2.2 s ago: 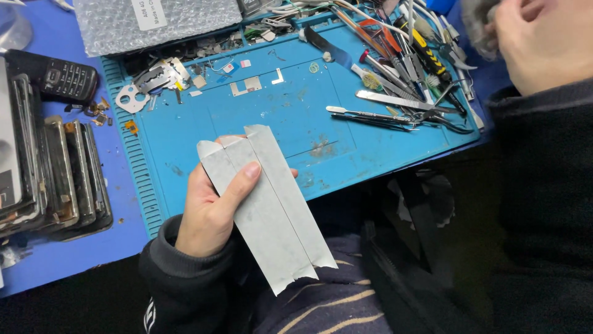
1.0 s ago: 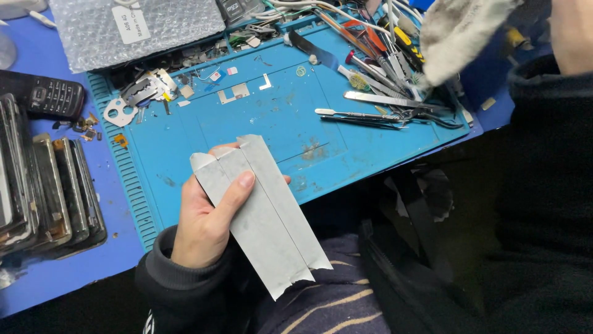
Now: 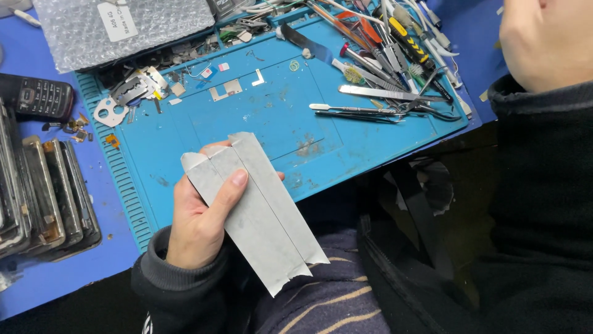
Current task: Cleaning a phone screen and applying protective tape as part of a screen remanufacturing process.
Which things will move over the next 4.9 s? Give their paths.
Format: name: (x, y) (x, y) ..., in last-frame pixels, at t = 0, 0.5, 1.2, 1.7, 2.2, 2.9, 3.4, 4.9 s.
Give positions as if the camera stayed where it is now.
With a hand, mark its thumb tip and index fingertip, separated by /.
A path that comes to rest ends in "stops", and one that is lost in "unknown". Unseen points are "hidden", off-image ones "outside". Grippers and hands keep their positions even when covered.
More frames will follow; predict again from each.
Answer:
phone screen covered in white tape: (255, 212) (252, 212) (252, 218) (238, 216) (227, 204) (228, 200) (229, 207) (227, 216)
metal scalpel: (387, 94) (387, 94) (359, 98) (339, 102) (321, 125) (319, 129) (320, 96) (291, 129)
left hand: (240, 175)/(245, 150) (237, 175)/(242, 149) (237, 180)/(238, 154) (215, 176)/(227, 150) (204, 165)/(222, 143) (209, 164)/(225, 147) (207, 166)/(227, 155) (196, 170)/(207, 151)

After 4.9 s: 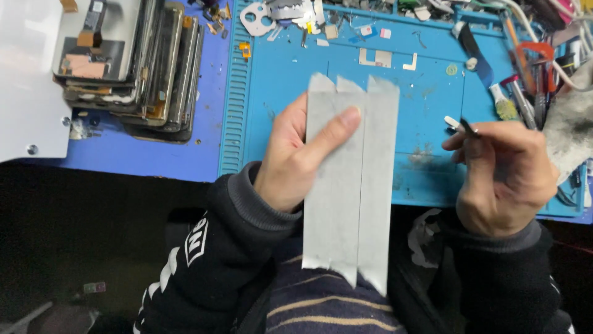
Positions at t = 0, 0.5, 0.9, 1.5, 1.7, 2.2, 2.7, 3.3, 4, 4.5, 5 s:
phone screen covered in white tape: (349, 181) (356, 197) (352, 220) (354, 222) (354, 224) (351, 227) (347, 203) (353, 202) (352, 195) (346, 175) (369, 180)
metal scalpel: (470, 132) (464, 119) (444, 145) (421, 167) (421, 171) (424, 164) (453, 115) (453, 111) (510, 88) (520, 131) (552, 151)
left hand: (354, 118)/(365, 104) (369, 144)/(379, 130) (391, 189)/(402, 181) (393, 194)/(405, 183) (394, 194)/(408, 186) (391, 197)/(404, 191) (383, 160)/(398, 144) (394, 160)/(400, 143) (377, 143)/(388, 129) (341, 122)/(354, 94) (396, 155)/(400, 116)
right hand: (471, 132)/(474, 126) (466, 128)/(449, 132) (454, 125)/(446, 139) (419, 148)/(426, 155) (416, 152)/(422, 156) (424, 146)/(426, 152) (420, 147)/(421, 129) (410, 138)/(405, 144) (475, 138)/(475, 80) (511, 144)/(518, 130) (511, 185)/(548, 134)

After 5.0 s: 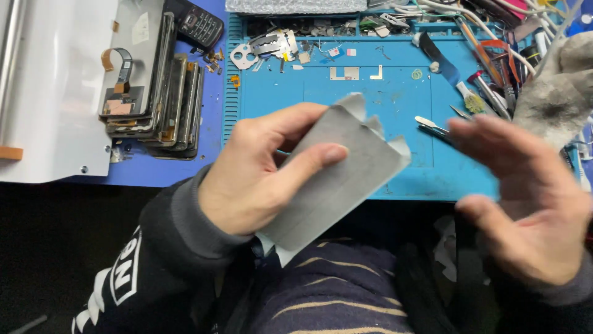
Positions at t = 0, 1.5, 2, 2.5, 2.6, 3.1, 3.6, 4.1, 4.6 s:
phone screen covered in white tape: (332, 178) (332, 151) (325, 143) stops
small white plastic plate with holes: (244, 56) (244, 56) hidden hidden hidden (220, 64) (274, 121) (340, 190) (366, 164)
left hand: (334, 150)/(341, 122) (307, 193)/(329, 156) (232, 64)/(207, 52) (212, 62)/(208, 70) (207, 59)/(204, 71) (209, 68)/(196, 56) (198, 58)/(197, 61) (323, 204)/(327, 182) (311, 162)/(301, 118)
right hand: (460, 167)/(481, 119) (462, 174)/(437, 135) (437, 182)/(429, 158) (434, 176)/(422, 159) (431, 175)/(420, 161) (423, 176)/(413, 167) (418, 175)/(410, 166) (357, 196)/(350, 185) (381, 180)/(366, 167)

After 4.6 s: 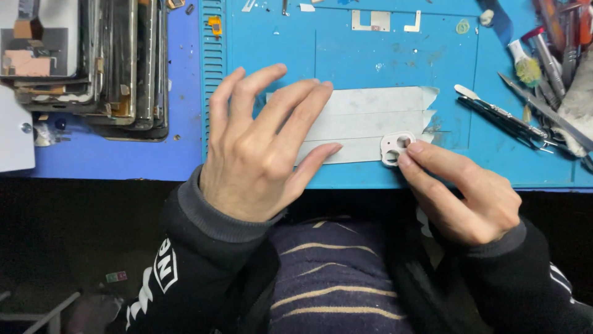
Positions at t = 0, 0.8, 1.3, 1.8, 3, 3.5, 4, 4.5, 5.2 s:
small white plastic plate with holes: (397, 148) (412, 123) (409, 125) (399, 139) (416, 134) (400, 149) (383, 149) (362, 156) (404, 115)
left hand: (331, 147)/(323, 88) (343, 174)/(325, 90) (313, 185)/(345, 100) (314, 182)/(344, 100) (316, 178)/(340, 98) (316, 182)/(339, 99) (308, 186)/(338, 102) (312, 180)/(337, 100) (311, 181)/(338, 102)
right hand: (417, 173)/(403, 158) (408, 145)/(396, 129) (403, 145)/(397, 125) (415, 148)/(408, 130) (412, 154)/(406, 141) (412, 159)/(403, 144) (396, 159)/(384, 144) (384, 166)/(366, 147) (407, 138)/(391, 117)

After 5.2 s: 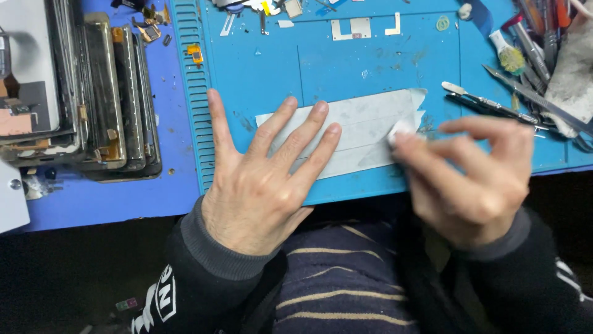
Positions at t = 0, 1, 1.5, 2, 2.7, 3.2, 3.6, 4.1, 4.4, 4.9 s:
small white plastic plate with holes: (402, 135) (347, 179) (406, 104) (348, 179) (365, 134) (338, 164) (332, 167) (333, 160) (334, 158) (343, 152)
left hand: (316, 200)/(337, 127) (315, 202)/(331, 127) (314, 202)/(332, 128) (310, 203)/(330, 127) (321, 186)/(320, 106) (311, 168)/(320, 104) (320, 174)/(320, 103) (314, 171)/(319, 103) (316, 176)/(320, 105) (311, 219)/(282, 103)
right hand: (406, 155)/(390, 139) (374, 194)/(352, 168) (405, 132)/(394, 117) (376, 187)/(351, 167) (385, 159)/(360, 144) (371, 180)/(342, 158) (364, 179)/(337, 163) (365, 174)/(337, 157) (363, 169)/(337, 157) (363, 169)/(338, 157)

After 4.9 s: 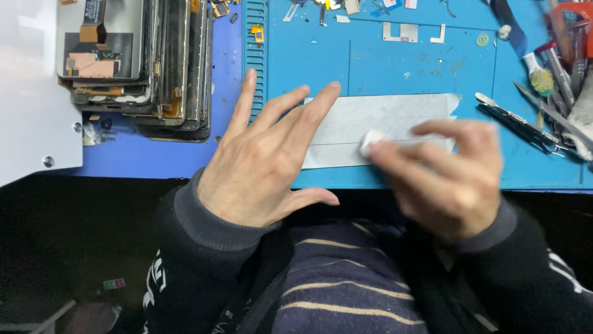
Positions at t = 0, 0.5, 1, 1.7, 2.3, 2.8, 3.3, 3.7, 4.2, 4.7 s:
small white plastic plate with holes: (373, 144) (355, 142) (376, 118) (328, 148) (313, 159) (316, 146) (315, 153) (312, 133) (315, 155) (317, 139)
left hand: (333, 206)/(327, 86) (336, 203)/(319, 79) (329, 203)/(318, 79) (335, 197)/(309, 73) stops
right hand: (390, 163)/(370, 146) (368, 157)/(356, 144) (379, 147)/(358, 134) (354, 159)/(329, 147) (346, 167)/(316, 151) (344, 156)/(311, 145) (349, 160)/(313, 145) (338, 151)/(309, 137) (351, 165)/(313, 148) (349, 158)/(314, 137)

